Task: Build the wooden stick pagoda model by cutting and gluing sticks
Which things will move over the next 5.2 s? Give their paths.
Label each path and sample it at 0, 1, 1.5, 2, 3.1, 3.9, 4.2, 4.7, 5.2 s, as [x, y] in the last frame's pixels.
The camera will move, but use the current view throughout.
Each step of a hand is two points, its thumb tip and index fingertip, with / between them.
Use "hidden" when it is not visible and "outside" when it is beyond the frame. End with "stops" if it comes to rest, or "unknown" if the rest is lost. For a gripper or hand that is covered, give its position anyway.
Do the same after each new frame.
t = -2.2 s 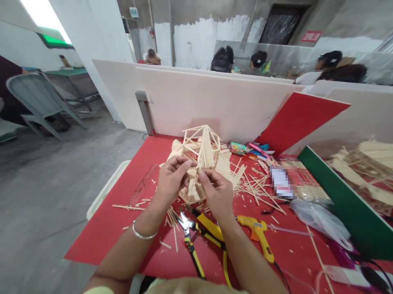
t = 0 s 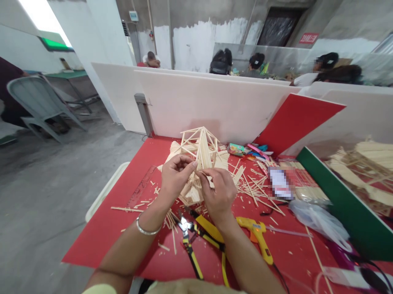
left hand: [198, 163]/[193, 164] [198, 162]/[192, 164] [198, 163]/[195, 168] [196, 162]/[194, 169] [197, 164]/[195, 169] [197, 164]/[195, 169] [197, 164]/[195, 169] [195, 163]/[194, 168] [200, 163]/[193, 173]
right hand: [202, 176]/[203, 173] [204, 175]/[200, 167] [205, 175]/[200, 167] [205, 174]/[201, 166] [206, 174]/[200, 164] [204, 174]/[200, 165] [204, 175]/[199, 165] [204, 176]/[202, 165] [251, 220]/[249, 209]

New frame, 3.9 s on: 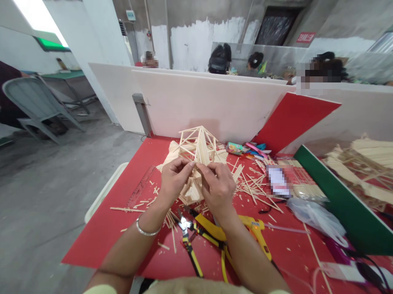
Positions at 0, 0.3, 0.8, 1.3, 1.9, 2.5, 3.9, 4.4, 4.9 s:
yellow hot glue gun: [257, 229] [257, 229] [257, 229] [257, 229] [262, 237] [261, 235] [278, 232] [235, 161] [217, 147]
left hand: [195, 163]/[193, 168] [195, 163]/[193, 168] [194, 162]/[193, 168] [198, 162]/[192, 172] [199, 163]/[194, 170] [196, 161]/[192, 172] [190, 171]/[193, 171] [189, 164]/[191, 171] [193, 167]/[194, 165]
right hand: [203, 173]/[198, 164] [202, 174]/[198, 164] [202, 174]/[200, 164] [250, 218]/[248, 207] [272, 248]/[273, 245] [265, 241]/[266, 240] [271, 240]/[270, 231] [236, 169]/[258, 164] [230, 158]/[242, 149]

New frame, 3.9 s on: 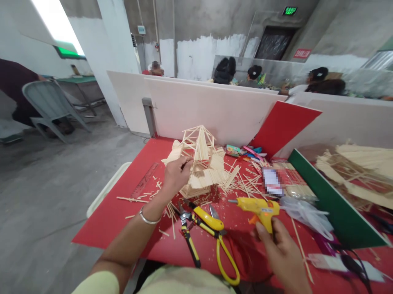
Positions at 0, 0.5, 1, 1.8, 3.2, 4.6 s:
yellow hot glue gun: [262, 210] [226, 144] [215, 137] [214, 138] [215, 135] [217, 141]
right hand: [258, 222]/[260, 218] [229, 158]/[246, 154] [225, 151]/[235, 143] [225, 150]/[233, 143] [227, 147]/[231, 139] [227, 150]/[232, 147]

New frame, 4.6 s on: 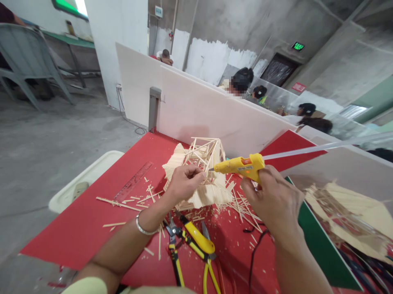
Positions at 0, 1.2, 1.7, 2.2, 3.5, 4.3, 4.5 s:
yellow hot glue gun: [246, 167] hidden [241, 239] [243, 242] stops
left hand: [204, 174]/[201, 181] [203, 172]/[197, 186] [171, 181]/[172, 187] [167, 154]/[169, 156] [182, 220]/[175, 231] [162, 195]/[166, 191] [155, 198]/[157, 202]

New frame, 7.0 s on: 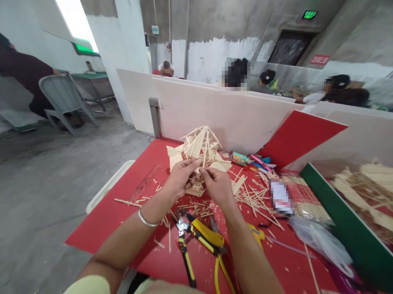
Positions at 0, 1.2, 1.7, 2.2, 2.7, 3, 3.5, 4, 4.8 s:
long thin wooden stick: [204, 161] [201, 163] [201, 164] [201, 164] [201, 164] [201, 164] [201, 164] [200, 164] [197, 169]

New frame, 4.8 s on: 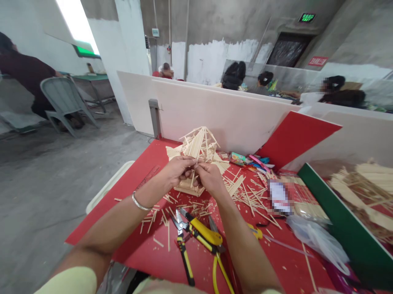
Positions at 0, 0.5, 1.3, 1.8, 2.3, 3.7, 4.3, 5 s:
black and yellow cutting snips: [182, 243] [182, 243] [182, 243] [182, 243] [180, 240] [171, 234] [177, 237] [185, 248]
long thin wooden stick: [195, 168] [195, 168] [202, 197] [184, 207] [174, 202] [170, 203] [175, 211] [183, 217]
left hand: [200, 161]/[199, 163] [200, 161]/[199, 163] [205, 201]/[204, 200] [178, 223]/[181, 223] [165, 219]/[168, 218] [156, 223]/[158, 227] [161, 229]/[159, 241] [165, 233]/[169, 235]
right hand: [195, 165]/[192, 175] [195, 165]/[193, 176] [201, 210]/[195, 212] [215, 257]/[217, 244] [181, 260]/[192, 228] [180, 252]/[179, 223] [183, 250]/[180, 226] [190, 272]/[181, 241]

